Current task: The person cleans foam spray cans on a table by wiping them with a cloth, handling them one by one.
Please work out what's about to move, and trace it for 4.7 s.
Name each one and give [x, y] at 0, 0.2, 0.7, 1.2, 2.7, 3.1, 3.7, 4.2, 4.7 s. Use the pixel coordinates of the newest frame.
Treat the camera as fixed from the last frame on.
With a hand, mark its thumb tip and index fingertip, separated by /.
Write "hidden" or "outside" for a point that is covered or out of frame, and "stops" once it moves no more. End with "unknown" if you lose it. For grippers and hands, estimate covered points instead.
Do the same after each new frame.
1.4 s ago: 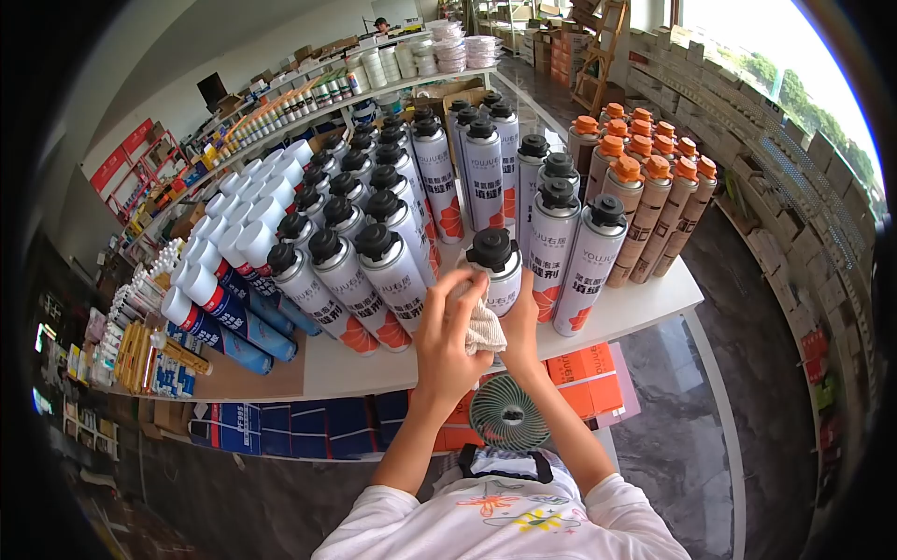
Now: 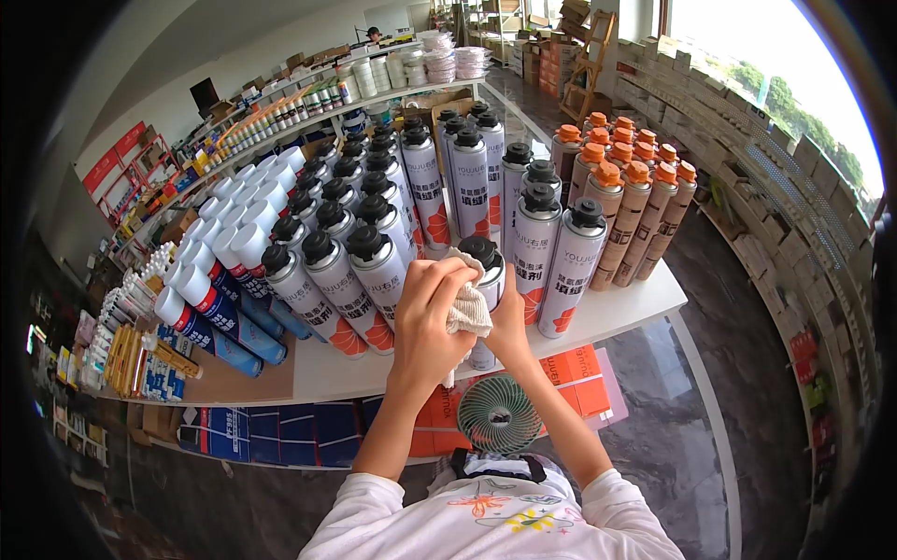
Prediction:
off-white cloth: [467, 304] [453, 299] [446, 302] [452, 295] [442, 299] [458, 305] [452, 307] [470, 299] [475, 301]
left hand: [466, 303]/[473, 274] [457, 297]/[465, 267] [456, 297]/[463, 265] [446, 293]/[467, 263] [427, 288]/[448, 261] [446, 300]/[464, 269] [440, 293]/[459, 266] [459, 293]/[479, 265] [462, 295]/[484, 266]
right hand: [449, 303]/[482, 269] [447, 299]/[482, 268] [447, 301]/[485, 268] [446, 299]/[486, 268] [448, 301]/[486, 269] [452, 300]/[488, 266] [453, 300]/[486, 264] [450, 303]/[487, 263] [455, 286]/[488, 263]

